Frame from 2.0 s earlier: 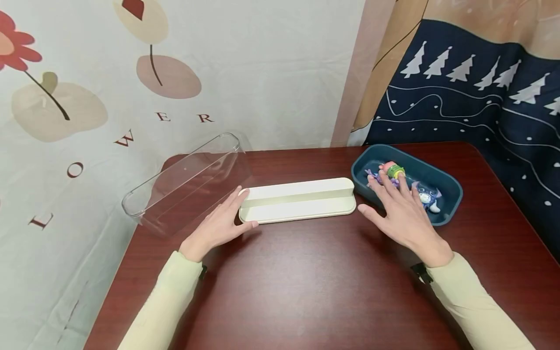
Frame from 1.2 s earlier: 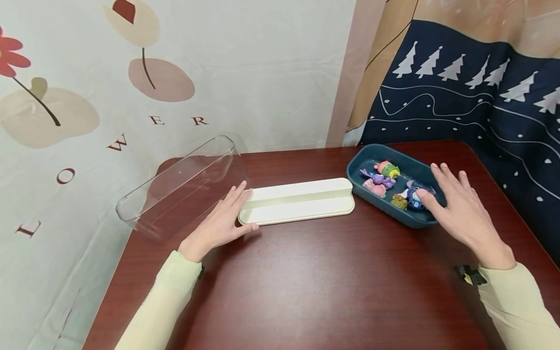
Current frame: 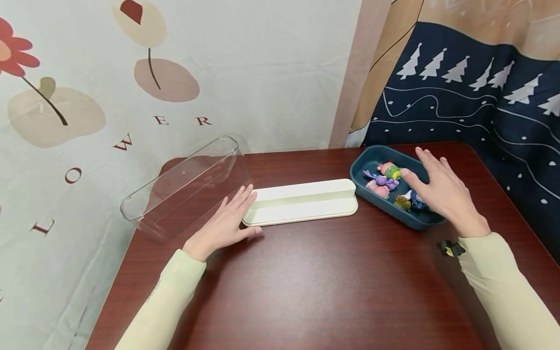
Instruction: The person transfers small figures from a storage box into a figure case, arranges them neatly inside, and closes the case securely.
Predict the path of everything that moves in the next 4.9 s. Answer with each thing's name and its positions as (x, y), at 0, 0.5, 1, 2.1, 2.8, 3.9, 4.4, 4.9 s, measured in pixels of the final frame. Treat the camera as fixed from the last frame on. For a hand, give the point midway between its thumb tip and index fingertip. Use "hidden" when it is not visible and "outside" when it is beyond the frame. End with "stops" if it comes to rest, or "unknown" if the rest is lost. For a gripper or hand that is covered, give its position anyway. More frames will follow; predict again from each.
pink figure with green and white cap: (379, 190) (379, 190) (379, 190) (378, 187) (384, 184) (364, 193) (348, 197) (340, 202)
right hand: (404, 160) (384, 165) (374, 182) (370, 190) (376, 184) (354, 193) (338, 199) (337, 203)

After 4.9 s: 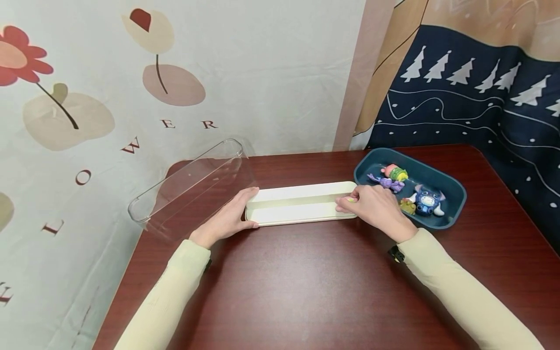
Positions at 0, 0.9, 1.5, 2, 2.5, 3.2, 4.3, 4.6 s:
pink figure with green and white cap: (344, 204) (344, 203) (346, 201) (345, 202) (338, 200) (290, 208) (261, 208) (260, 209)
right hand: (341, 206) (341, 186) (340, 199) (339, 203) (330, 202) (282, 211) (252, 211) (250, 212)

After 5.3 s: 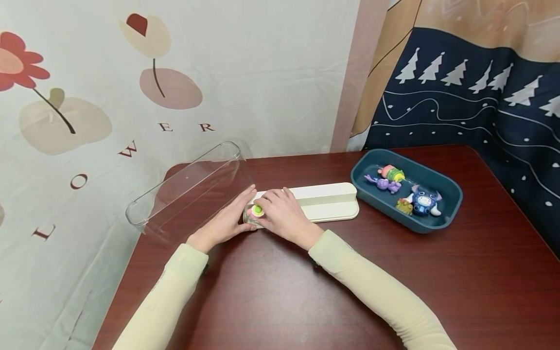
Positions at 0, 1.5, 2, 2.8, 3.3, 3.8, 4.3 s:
right hand: (249, 214) (326, 182) (383, 173) (423, 171) (418, 183) (414, 189) (411, 196)

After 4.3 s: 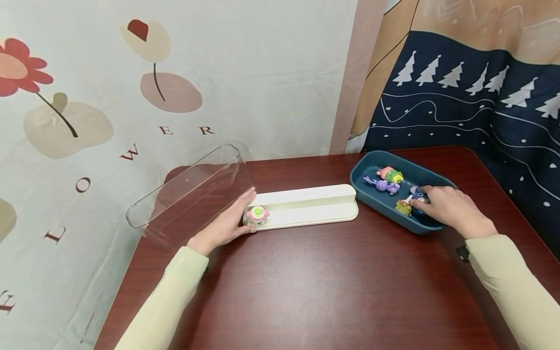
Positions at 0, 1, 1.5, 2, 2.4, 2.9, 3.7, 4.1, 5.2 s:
blue Stitch figure: (419, 200) (422, 194) (419, 191) (400, 194) (381, 199) (355, 205) (308, 212) (294, 212) (285, 211)
right hand: (410, 197) (413, 193) (408, 190) (389, 193) (369, 199) (342, 206) (294, 215) (282, 215) (274, 214)

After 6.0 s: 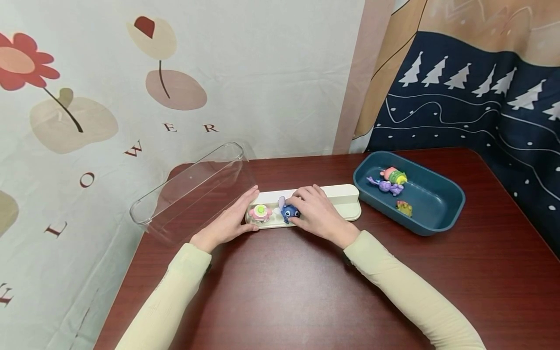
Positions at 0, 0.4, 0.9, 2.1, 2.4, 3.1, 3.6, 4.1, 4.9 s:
right hand: (280, 212) (278, 211) (279, 211) (309, 197) (341, 190) (401, 179) (402, 189) (397, 205) (395, 212)

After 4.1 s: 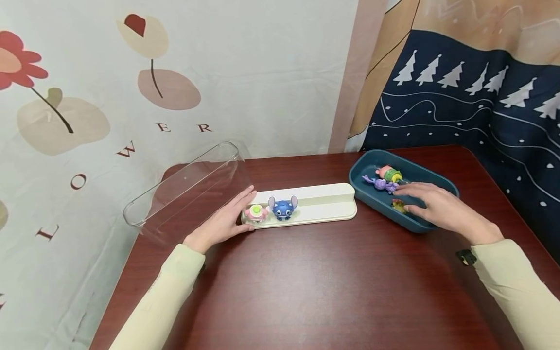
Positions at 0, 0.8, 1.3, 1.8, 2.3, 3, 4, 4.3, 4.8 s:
olive green figure: (399, 206) (399, 206) (399, 204) (404, 197) (402, 196) (386, 195) (346, 207) (337, 209) (331, 211)
right hand: (393, 203) (391, 210) (389, 209) (395, 198) (394, 195) (381, 195) (339, 207) (330, 211) (325, 211)

